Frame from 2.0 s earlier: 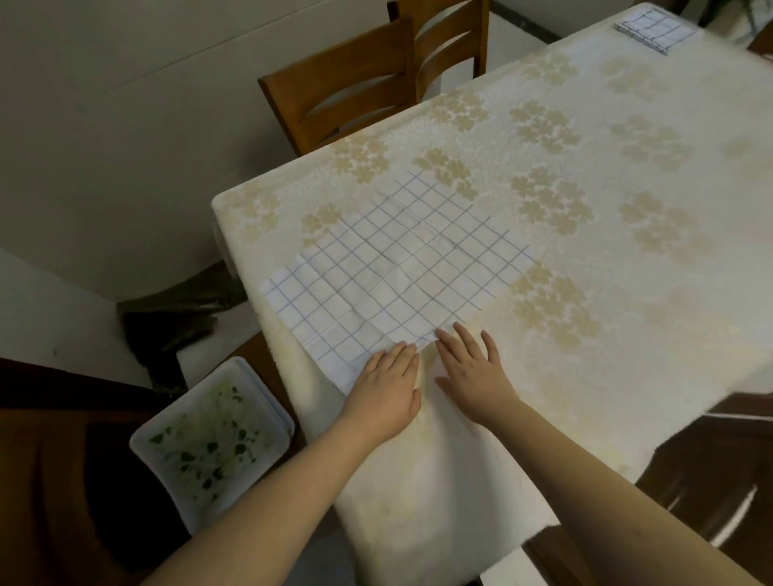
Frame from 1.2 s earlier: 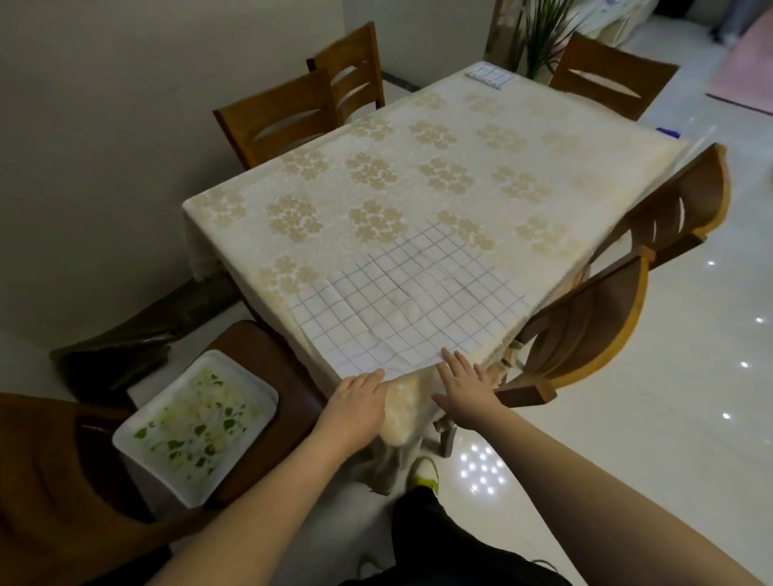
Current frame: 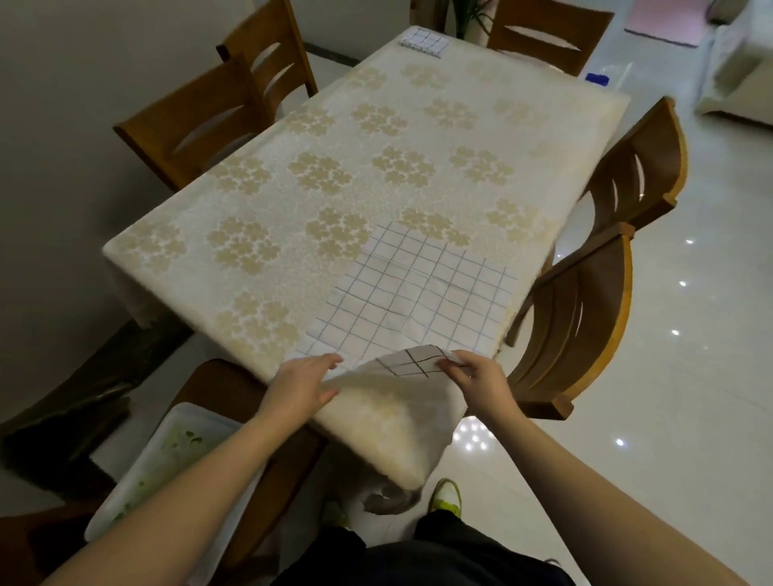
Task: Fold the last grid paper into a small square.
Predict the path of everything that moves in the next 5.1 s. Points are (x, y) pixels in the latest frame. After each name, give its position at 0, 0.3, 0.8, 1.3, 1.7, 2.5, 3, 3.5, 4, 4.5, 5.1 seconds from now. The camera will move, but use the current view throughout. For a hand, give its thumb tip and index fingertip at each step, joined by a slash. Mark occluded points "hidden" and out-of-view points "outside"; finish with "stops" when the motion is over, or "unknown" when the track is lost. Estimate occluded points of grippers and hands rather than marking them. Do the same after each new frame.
white grid-patterned paper: (408, 307) (398, 311) (359, 358) (377, 340) (381, 336) (379, 328) (377, 334) (376, 333) (378, 333) stops
left hand: (342, 387)/(343, 352) (303, 360)/(307, 358) (282, 354)/(276, 347) (317, 284)/(311, 287) (328, 278)/(321, 283) (360, 361)/(357, 326) (341, 373)/(331, 335) (345, 378)/(351, 346) (332, 356)/(329, 329) (306, 315)/(292, 321) (313, 294)/(303, 280)
right hand: (440, 361)/(434, 363) (448, 369)/(443, 366) (450, 379)/(451, 382) (463, 318)/(461, 326) (455, 301)/(466, 315) (393, 333)/(407, 313) (420, 403)/(437, 376) (356, 404)/(369, 373) (406, 397)/(416, 374) (464, 334)/(479, 333) (450, 330)/(456, 345)

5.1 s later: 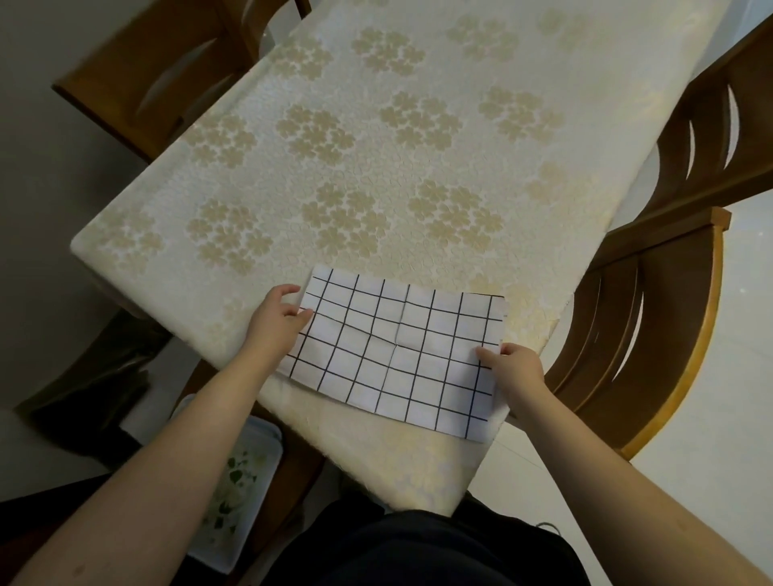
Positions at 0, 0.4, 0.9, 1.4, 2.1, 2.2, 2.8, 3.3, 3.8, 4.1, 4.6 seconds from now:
white grid-patterned paper: (396, 350) (392, 342) (429, 349) (429, 350) (431, 353) (430, 353) (422, 353) (425, 363) (416, 383) (411, 393) (414, 400)
left hand: (311, 308)/(300, 289) (330, 292)/(343, 277) (469, 353)/(477, 314) (390, 367)/(380, 331) (393, 393)/(373, 351) (395, 395)/(374, 352) (381, 321)/(373, 318) (389, 336)/(387, 314) (368, 345)/(378, 348) (357, 357)/(373, 370) (385, 363)/(386, 343)
right hand: (477, 346)/(483, 361) (468, 336)/(464, 344) (499, 326)/(475, 331) (459, 323)/(460, 301) (392, 336)/(384, 306) (398, 313)/(393, 285) (485, 354)/(495, 342) (464, 364)/(475, 361) (487, 374)/(482, 368) (496, 376)/(488, 369) (413, 366)/(421, 344)

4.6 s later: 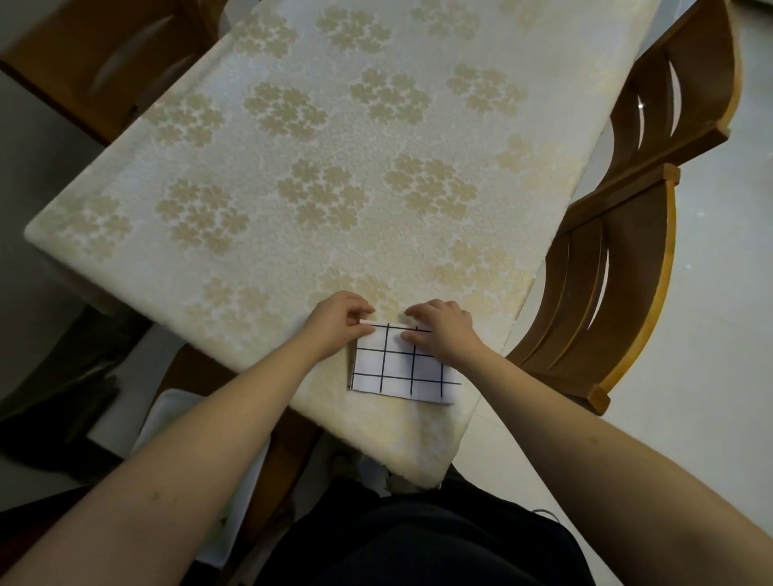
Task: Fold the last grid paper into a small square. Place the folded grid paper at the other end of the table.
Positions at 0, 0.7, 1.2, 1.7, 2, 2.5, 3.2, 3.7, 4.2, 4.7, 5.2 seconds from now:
white grid-patterned paper: (405, 364) (397, 335) (403, 369) (502, 459) (656, 566) outside outside outside outside outside outside
left hand: (374, 329)/(373, 311) (347, 299)/(354, 307) (345, 355)/(353, 337) (421, 407)/(431, 400) (565, 488)/(578, 502) outside outside outside outside outside outside
right hand: (402, 330)/(407, 311) (433, 326)/(430, 325) (453, 368)/(450, 363) (583, 475)/(583, 455) outside/(761, 574) outside outside outside outside outside outside

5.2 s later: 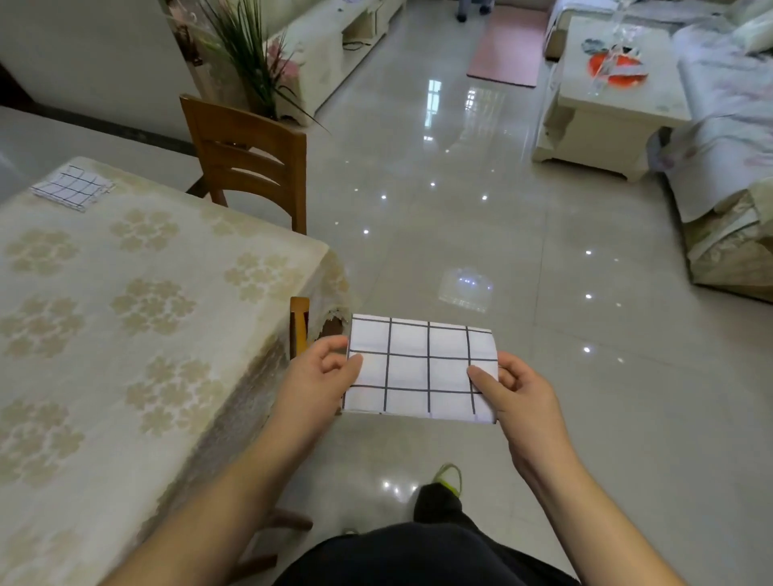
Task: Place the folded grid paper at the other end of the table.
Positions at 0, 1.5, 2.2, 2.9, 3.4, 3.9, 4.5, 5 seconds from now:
white grid-patterned paper: (420, 369) (394, 119) (352, 59) (258, 30) (201, 26) (145, 38) (76, 69) (37, 99)
left hand: (365, 354)/(359, 337) (362, 112)/(355, 112) (327, 57)/(322, 53) (240, 27)/(228, 27) (183, 23)/(174, 23) (137, 39)/(127, 38) (72, 70)/(64, 74) (45, 98)/(41, 106)
right hand: (472, 371)/(469, 355) (418, 102)/(416, 96) (371, 42)/(365, 39) (267, 12)/(260, 9) (207, 13)/(199, 10) (143, 23)/(131, 21) (67, 55)/(54, 58) (15, 88)/(2, 91)

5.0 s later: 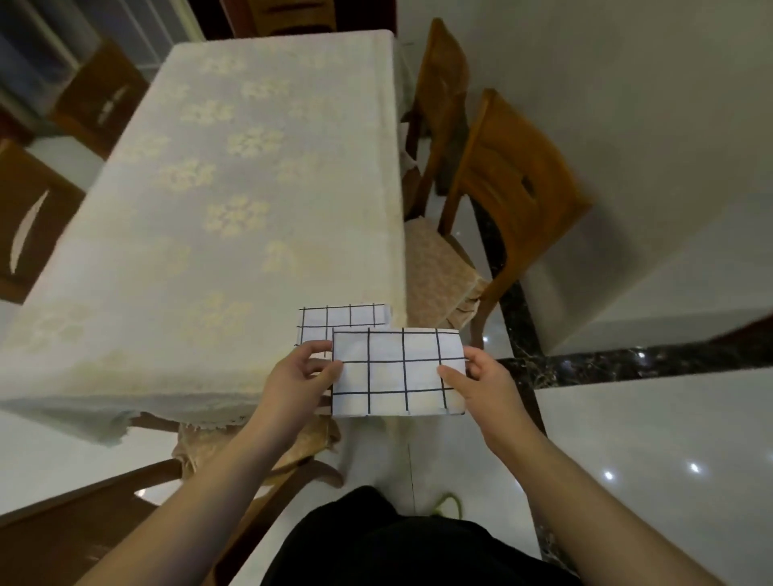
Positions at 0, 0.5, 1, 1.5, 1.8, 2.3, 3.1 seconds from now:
white grid-patterned paper: (397, 371) (350, 332) stops
left hand: (337, 358)/(335, 343) (304, 327)/(299, 314) (304, 325)/(301, 318) (303, 328)/(297, 312) (339, 338)/(338, 311) (336, 341)/(330, 317) (337, 321)/(319, 294)
right hand: (442, 366)/(446, 347) (388, 327)/(387, 318) (380, 330)/(385, 325) (377, 329)/(386, 316) (352, 321)/(357, 299) (346, 332)/(354, 310) (357, 316)/(373, 291)

